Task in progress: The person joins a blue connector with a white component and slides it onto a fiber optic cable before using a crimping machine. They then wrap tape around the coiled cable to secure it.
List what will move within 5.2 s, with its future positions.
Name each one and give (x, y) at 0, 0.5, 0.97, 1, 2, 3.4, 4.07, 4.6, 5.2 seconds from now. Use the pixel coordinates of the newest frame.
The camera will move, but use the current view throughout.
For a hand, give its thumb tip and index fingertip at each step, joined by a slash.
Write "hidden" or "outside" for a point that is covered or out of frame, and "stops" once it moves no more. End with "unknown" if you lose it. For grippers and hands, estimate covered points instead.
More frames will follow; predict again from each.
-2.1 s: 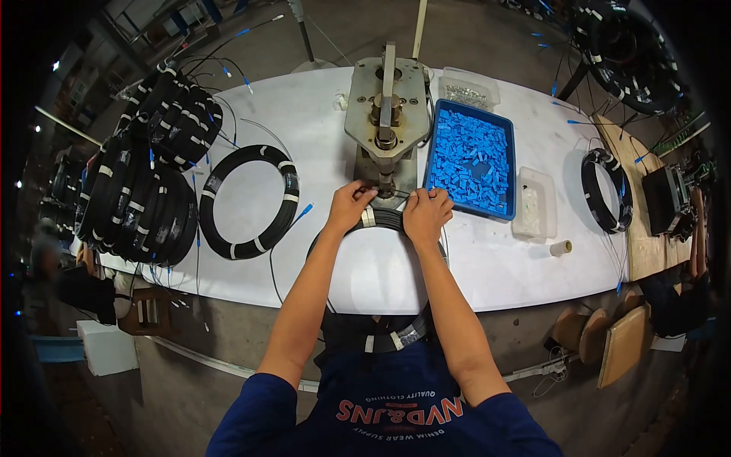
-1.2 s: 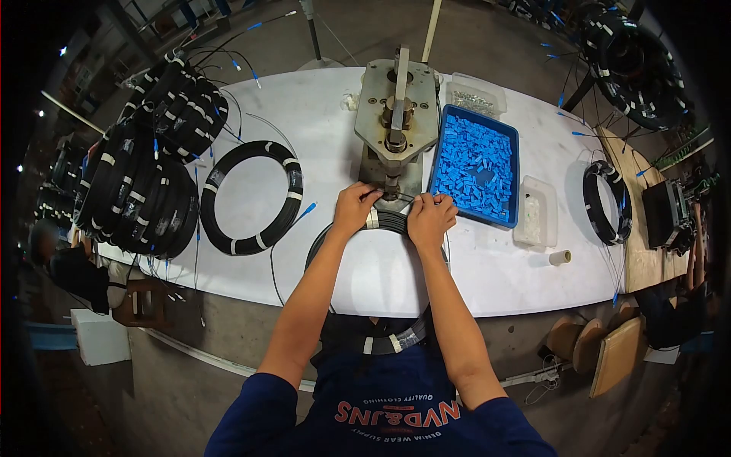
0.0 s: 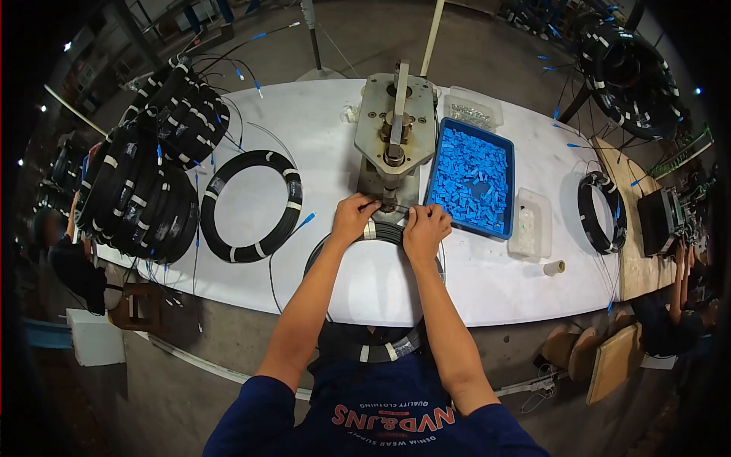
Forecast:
right hand: (411, 210)/(415, 210) (394, 219)/(400, 202) stops

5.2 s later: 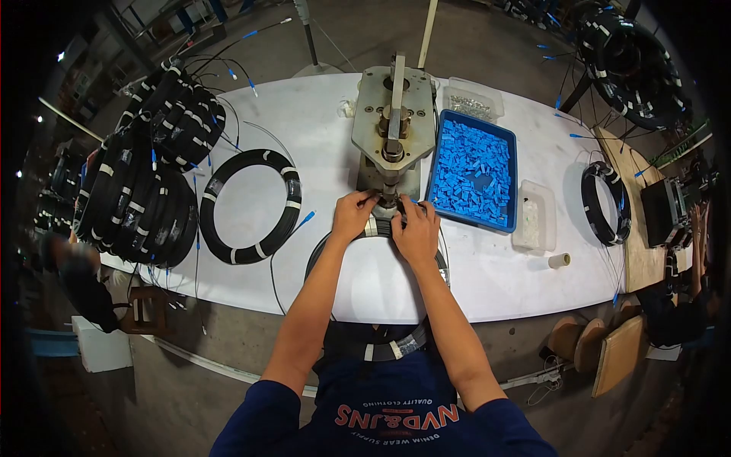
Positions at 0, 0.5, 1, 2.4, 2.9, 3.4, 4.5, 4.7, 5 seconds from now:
black fiber optic cable coil: (377, 289) (376, 289) (376, 288) (405, 279) (411, 266) (412, 261) (402, 285) (397, 288) (396, 289)
blue connector housing: hidden hidden hidden hidden hidden (460, 212) (434, 282) (434, 282) (407, 299)
left hand: (376, 199)/(374, 193) (375, 199)/(374, 193) (376, 199)/(374, 192) (449, 215)/(454, 218) (451, 214)/(445, 217) (448, 211)/(449, 208) (429, 253)/(428, 247) (411, 244)/(410, 240) (410, 250)/(411, 245)
right hand: (399, 215)/(405, 196) (400, 215)/(405, 196) (401, 215)/(405, 196) (449, 235)/(460, 218) (463, 221)/(467, 210) (455, 209)/(457, 203) (440, 252)/(439, 241) (433, 261)/(434, 248) (402, 306)/(404, 294)

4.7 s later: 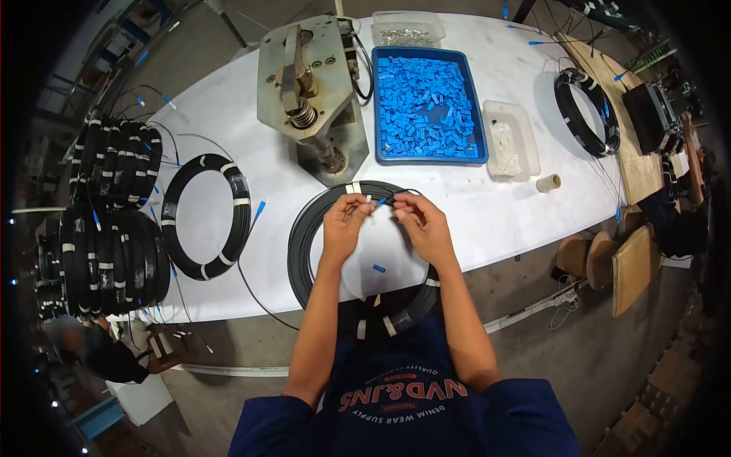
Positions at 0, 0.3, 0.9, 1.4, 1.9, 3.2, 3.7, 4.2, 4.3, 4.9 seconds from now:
blue connector housing: (379, 268) (377, 270) (408, 235) (470, 217) (380, 240) stops
left hand: (368, 207)/(367, 202) (369, 214)/(369, 207) (370, 230)/(371, 224) (416, 218)/(418, 210) (370, 241)/(373, 231) stops
right hand: (395, 221)/(394, 205) (378, 276)/(376, 263) (400, 241)/(404, 234) (460, 219)/(460, 212) (382, 246)/(384, 234) stops

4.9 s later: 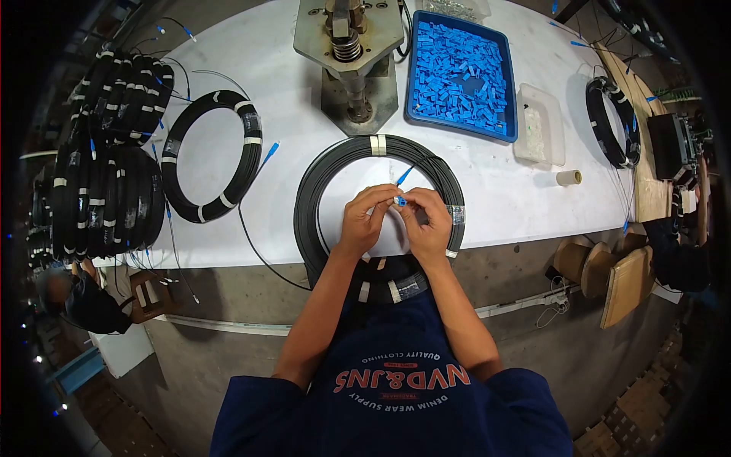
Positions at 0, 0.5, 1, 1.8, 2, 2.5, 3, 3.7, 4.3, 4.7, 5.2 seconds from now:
blue connector housing: (401, 201) (401, 200) (402, 200) (403, 199) (408, 199) (401, 201) (391, 197) (403, 207) (402, 199) (401, 196) (376, 182)

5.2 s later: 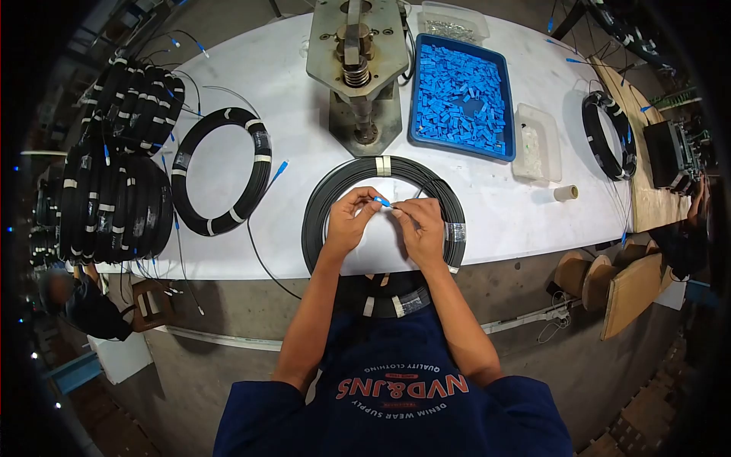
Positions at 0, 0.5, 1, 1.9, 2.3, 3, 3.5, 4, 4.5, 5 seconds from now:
left hand: (379, 204)/(381, 198) (382, 206)/(384, 201) (384, 205)/(385, 203) (379, 197)/(384, 192) (372, 191)/(376, 193) (369, 191)/(374, 198) (375, 193)/(377, 203) (373, 193)/(377, 202) (375, 193)/(379, 203) (378, 197)/(380, 204)
right hand: (396, 213)/(396, 208) (397, 208)/(397, 205) (393, 211)/(394, 208) (412, 204)/(417, 180) (408, 204)/(407, 184) (400, 208)/(400, 187) (394, 213)/(389, 193) (392, 211)/(398, 179) (397, 206)/(397, 182) (400, 205)/(397, 183)

